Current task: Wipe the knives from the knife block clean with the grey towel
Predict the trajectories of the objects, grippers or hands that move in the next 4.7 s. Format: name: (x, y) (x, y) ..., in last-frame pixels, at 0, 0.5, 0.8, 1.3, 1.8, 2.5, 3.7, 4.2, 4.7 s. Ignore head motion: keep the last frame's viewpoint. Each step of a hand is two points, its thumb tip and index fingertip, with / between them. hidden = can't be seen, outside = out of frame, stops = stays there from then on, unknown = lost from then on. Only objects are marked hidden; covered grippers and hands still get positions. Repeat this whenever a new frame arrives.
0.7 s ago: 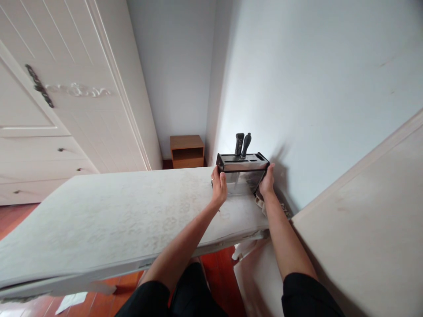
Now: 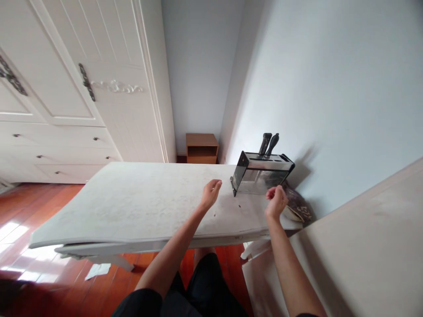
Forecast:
grey patterned towel: (296, 205) (296, 205) (296, 205) (296, 205) (296, 205) (296, 205) (296, 205) (288, 204) (282, 203)
left hand: (221, 181)/(223, 183) (167, 203)/(171, 203) (164, 204)/(169, 203) (167, 205)/(171, 205) (168, 205)/(172, 205) (169, 207)/(173, 208) (180, 207)/(184, 205) (236, 180)/(230, 165) (248, 179)/(237, 159)
right hand: (278, 187)/(269, 193) (195, 197)/(196, 205) (190, 203)/(192, 211) (189, 204)/(191, 212) (189, 205)/(191, 212) (189, 206)/(190, 212) (264, 186)/(262, 189) unknown

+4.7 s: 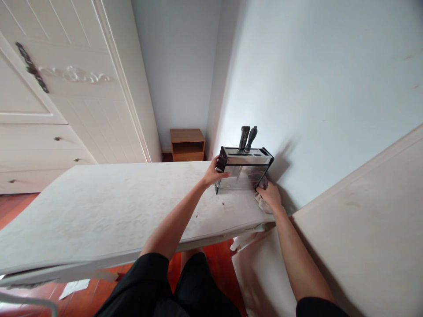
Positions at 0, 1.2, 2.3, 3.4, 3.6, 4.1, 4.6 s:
black and steel knife block: (243, 169) (127, 185) (51, 191) (78, 198) (93, 197) (99, 200) (92, 201)
grey patterned towel: (266, 197) (175, 203) (128, 199) (128, 207) (136, 212) (145, 218) (129, 223)
cleaver with black handle: (243, 142) (101, 151) outside (10, 171) (36, 172) (76, 167) (66, 170)
left hand: (231, 176)/(220, 156) (98, 198)/(95, 175) outside (62, 223)/(27, 228) (77, 224)/(49, 233) (1, 185)/(33, 178) (11, 176)/(52, 181)
right hand: (258, 188)/(262, 185) (174, 189)/(176, 188) (122, 191)/(128, 189) (106, 202)/(122, 178) (112, 198)/(114, 191) (128, 215)/(141, 188) (95, 229)/(112, 196)

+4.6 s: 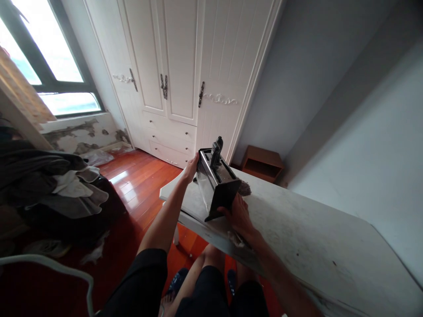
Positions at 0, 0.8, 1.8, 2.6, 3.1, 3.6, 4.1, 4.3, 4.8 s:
black and steel knife block: (217, 184) (205, 176) (202, 172) (203, 171) (203, 171) stops
grey patterned towel: (240, 216) (240, 216) (245, 205) stops
cleaver with black handle: (215, 158) (208, 151) (204, 151) (204, 149) stops
left hand: (197, 153)/(203, 161) (180, 162)/(183, 170) (177, 164)/(183, 168) (178, 162)/(184, 162) (178, 161)/(184, 164) (180, 159)/(184, 166) (226, 175)/(191, 157) (234, 174)/(202, 158) (229, 172)/(211, 159)
right hand: (219, 205)/(231, 187) (225, 188)/(226, 176) (238, 203)/(244, 191) (238, 201)/(245, 186) (239, 202)/(244, 188) stops

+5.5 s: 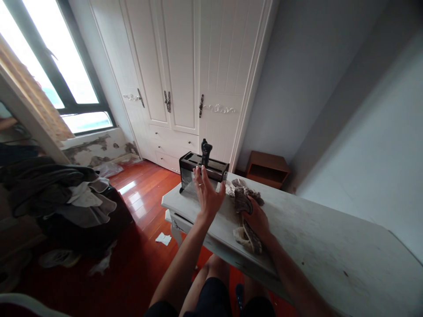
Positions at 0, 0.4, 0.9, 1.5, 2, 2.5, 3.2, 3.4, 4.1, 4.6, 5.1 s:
grey patterned towel: (245, 211) (246, 212) (246, 213) (245, 212) (246, 214) (248, 215) (248, 216) (248, 216) (243, 212) (226, 206) (226, 206)
left hand: (222, 182)/(204, 166) (190, 159)/(181, 153) (192, 162)/(192, 157) (191, 162)/(187, 154) (189, 157)/(190, 156) (189, 157)/(190, 162) (188, 158)/(192, 159) (188, 159)/(189, 153) (190, 160)/(188, 158) (195, 157)/(190, 151) (211, 154)/(204, 152)
right hand: (243, 210)/(247, 196) (244, 210)/(247, 196) (245, 210)/(248, 197) (245, 210)/(248, 197) (246, 213)/(247, 197) (247, 214)/(248, 199) (247, 214)/(247, 199) (247, 214)/(247, 199) (239, 208)/(245, 195) (234, 205)/(243, 195) (252, 211)/(257, 201)

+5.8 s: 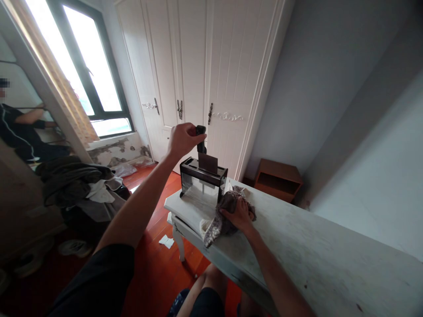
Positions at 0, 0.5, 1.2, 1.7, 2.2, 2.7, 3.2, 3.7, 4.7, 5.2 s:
grey patterned towel: (227, 216) (232, 215) (269, 243) (312, 274) (326, 290) (324, 284) (329, 283) (328, 264) (318, 266) (314, 257)
cleaver with black handle: (206, 159) (211, 131) (249, 173) (265, 205) (291, 217) (293, 206) (279, 214) (271, 210) (298, 227) (302, 228)
left hand: (205, 136)/(198, 137) (214, 86)/(206, 87) (248, 132)/(241, 133) (238, 183)/(232, 185) (253, 215)/(249, 217) (263, 231)/(263, 233) (287, 263)/(283, 249) (284, 253)/(278, 245) (284, 269)/(283, 265) (286, 267)/(286, 264)
right hand: (222, 210)/(240, 197) (236, 212)/(240, 206) unknown

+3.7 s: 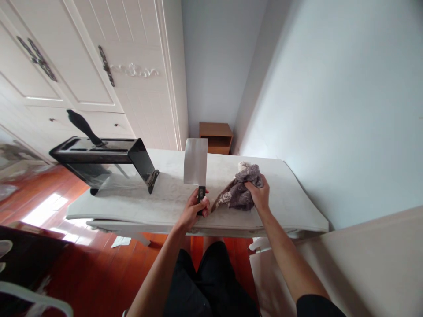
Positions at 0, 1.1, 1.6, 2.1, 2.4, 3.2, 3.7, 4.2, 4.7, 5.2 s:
grey patterned towel: (239, 188) (231, 194) (229, 189) (227, 192) (227, 193) (227, 192) (246, 179) (235, 183) (223, 195) (224, 193)
cleaver with black handle: (196, 168) (221, 172) (223, 172) (226, 176) (220, 170) (222, 172) (227, 177) (220, 173) (217, 169) (213, 170)
left hand: (209, 198)/(207, 194) (214, 208)/(213, 206) (216, 206)/(216, 203) (221, 204)/(216, 207) (217, 203)/(216, 203) (219, 204)/(214, 203) (220, 206)/(219, 204) (217, 203)/(216, 203) (215, 204)/(214, 203) (213, 204)/(210, 204)
right hand: (246, 181)/(251, 177) (230, 194)/(230, 186) (227, 177)/(229, 177) unknown

